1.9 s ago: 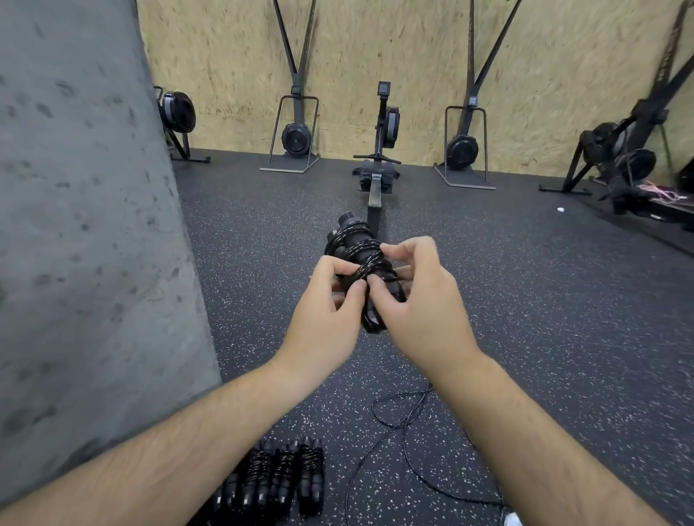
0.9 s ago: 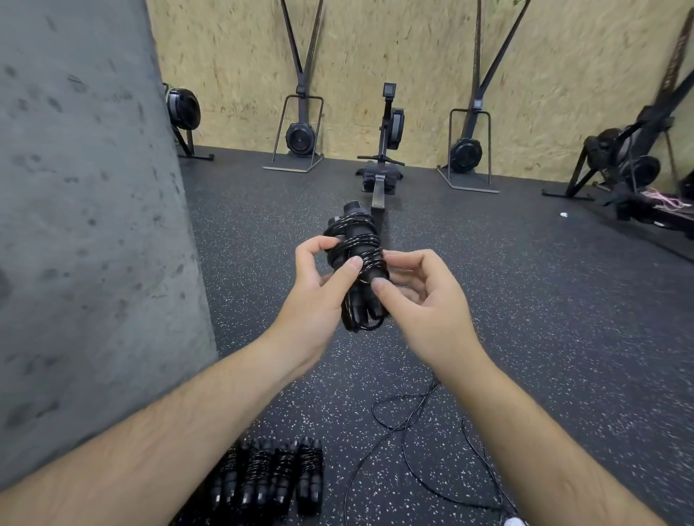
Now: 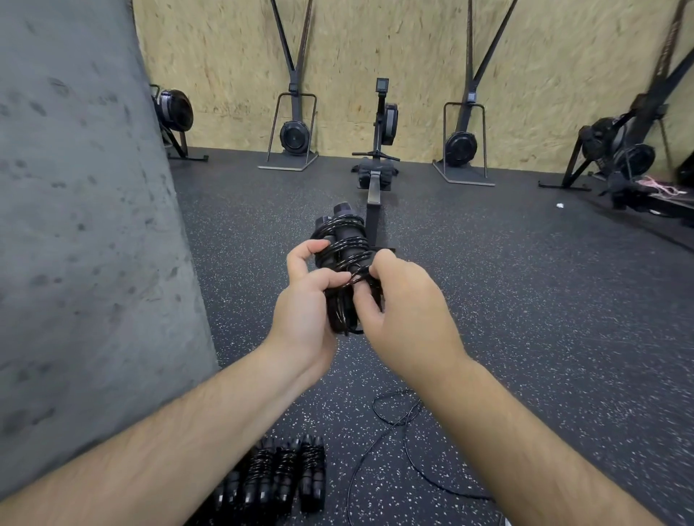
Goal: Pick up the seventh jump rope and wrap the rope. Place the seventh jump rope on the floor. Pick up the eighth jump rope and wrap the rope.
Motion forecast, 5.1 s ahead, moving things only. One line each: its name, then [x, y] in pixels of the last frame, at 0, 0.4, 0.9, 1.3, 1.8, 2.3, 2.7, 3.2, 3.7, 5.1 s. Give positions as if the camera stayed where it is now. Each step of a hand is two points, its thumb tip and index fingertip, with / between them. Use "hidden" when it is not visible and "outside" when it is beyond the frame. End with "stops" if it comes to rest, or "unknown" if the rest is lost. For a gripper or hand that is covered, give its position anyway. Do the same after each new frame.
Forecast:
black jump rope with foam handles: [346, 260] [343, 264] [341, 263] [314, 276] [269, 312] [297, 411] [297, 451] [293, 463] stops
black jump rope with foam handles: [401, 423] [401, 423] [401, 423] [401, 423] [401, 423] [401, 423] [401, 423] [401, 423] [425, 402] [399, 395]
left hand: [346, 281]/[334, 243] [335, 290]/[331, 245] [346, 280]/[330, 244] [321, 289]/[305, 257] [278, 332]/[257, 305] [290, 430]/[286, 414] [291, 470]/[287, 460] [360, 499]/[363, 503] outside [373, 476]/[380, 476]
right hand: [361, 282]/[375, 286] [350, 291]/[363, 278] [354, 271]/[364, 266] [335, 288]/[333, 276] [285, 317]/[281, 313] [293, 417]/[296, 420] [302, 462]/[303, 460] [367, 496]/[358, 497] outside/[400, 521] [377, 482]/[371, 484]

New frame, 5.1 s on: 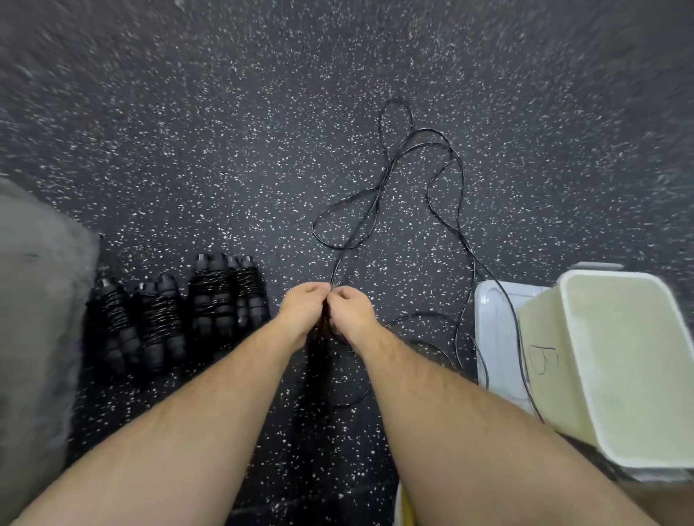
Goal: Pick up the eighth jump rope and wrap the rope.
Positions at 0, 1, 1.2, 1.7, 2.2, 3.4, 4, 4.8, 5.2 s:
black jump rope with foam handles: [345, 252] [334, 73] [320, 81] [298, 142] [252, 150] [247, 169] [275, 133] [245, 64] [260, 12]
right hand: [331, 298]/[323, 302] outside outside unknown

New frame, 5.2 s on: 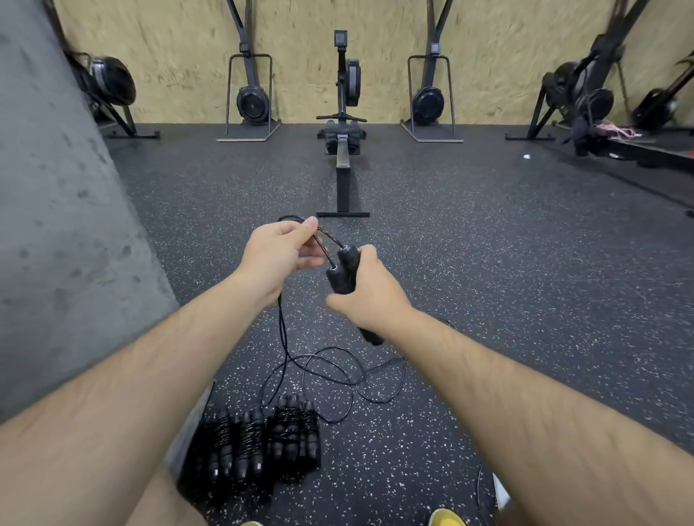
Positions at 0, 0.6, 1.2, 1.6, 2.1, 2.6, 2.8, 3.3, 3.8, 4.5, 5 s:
black jump rope with foam handles: [347, 280] [342, 278] [355, 262] [355, 259] [349, 257] [351, 258] [352, 259] [361, 232] [315, 252] [320, 258] [328, 264]
left hand: [314, 221]/[321, 239] [336, 294]/[336, 261] [331, 278]/[328, 255] [332, 277]/[330, 250] [310, 276]/[323, 247] [338, 283]/[337, 241] [343, 278]/[337, 250] [345, 255]/[340, 218] [306, 267]/[319, 214] [320, 282]/[323, 218] [339, 292]/[337, 228]
right hand: [328, 298]/[353, 266] [341, 296]/[347, 267] [358, 291]/[371, 244] [359, 282]/[376, 240] [368, 277]/[365, 240] [359, 275]/[366, 246] [358, 273]/[363, 242] [258, 324]/[263, 310] [342, 272]/[340, 286] [339, 252]/[351, 258] [346, 261]/[370, 259]

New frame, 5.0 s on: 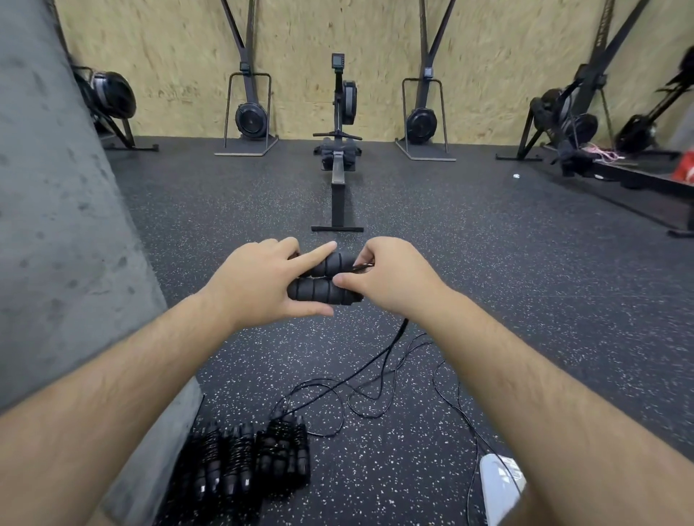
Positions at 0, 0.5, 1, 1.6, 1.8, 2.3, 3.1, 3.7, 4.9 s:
black jump rope with foam handles: [320, 278] [319, 267] [324, 243] [290, 292] [259, 284] [211, 289] [283, 274] [323, 289] [339, 310]
left hand: [330, 305]/[329, 244] [329, 287]/[325, 236] [335, 265]/[329, 211] [300, 307]/[301, 265] [270, 299]/[266, 261] [225, 297]/[201, 283] [297, 285]/[283, 261] [333, 311]/[327, 262] [344, 332]/[355, 279]
right hand: [337, 276]/[360, 273] [366, 247]/[367, 252] [369, 207]/[414, 213] [342, 290]/[352, 308] [322, 306]/[327, 319] [295, 339]/[300, 355] [357, 283]/[372, 294] [354, 275]/[353, 280] [371, 258]/[376, 262]

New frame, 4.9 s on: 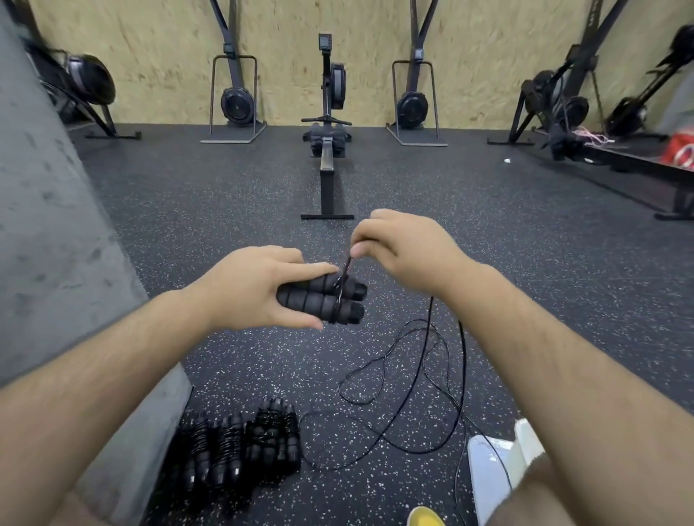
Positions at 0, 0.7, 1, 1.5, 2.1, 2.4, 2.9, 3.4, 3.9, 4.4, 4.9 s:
black jump rope with foam handles: [319, 298] [297, 266] [337, 299] [316, 252] [317, 310] [305, 315] [252, 323] [278, 335] [252, 299] [283, 342] [250, 297]
left hand: [323, 321]/[335, 266] [307, 289]/[302, 240] [338, 328]/[345, 270] [317, 276]/[310, 225] [314, 333]/[316, 286] [301, 345]/[295, 288] [247, 358]/[248, 307] [261, 364]/[274, 314] [235, 326]/[229, 291] [257, 364]/[265, 328] [223, 328]/[225, 279]
right hand: [351, 244]/[356, 249] [321, 290]/[338, 306] [355, 254]/[364, 261] [319, 286]/[314, 300] [327, 275]/[338, 277] [313, 298]/[310, 291] [254, 355]/[271, 369] [272, 302]/[290, 293] [247, 354]/[258, 360] [262, 300]/[269, 302] [239, 354]/[250, 359]

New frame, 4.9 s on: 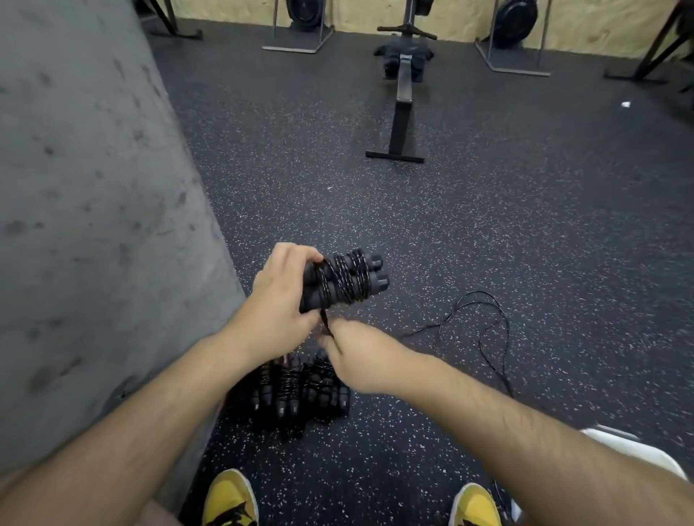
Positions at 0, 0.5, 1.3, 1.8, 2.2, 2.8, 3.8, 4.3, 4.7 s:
black jump rope with foam handles: [340, 280] [336, 297] [351, 263] [325, 239] [322, 244] [324, 243] [331, 254] [332, 255] [336, 260]
left hand: [312, 310]/[320, 260] [312, 325]/[321, 286] [348, 302]/[354, 267] [317, 246]/[331, 241] [333, 274]/[337, 240] [326, 262]/[312, 219] [326, 275]/[339, 257] [333, 269]/[338, 256] [333, 272]/[338, 265]
right hand: [325, 338]/[332, 340] [323, 327]/[338, 339] [357, 269]/[342, 272] [364, 256]/[349, 272] [367, 253]/[354, 255] [350, 260]/[350, 263] [349, 266]/[344, 260] [342, 271]/[355, 269] [346, 283]/[350, 270]

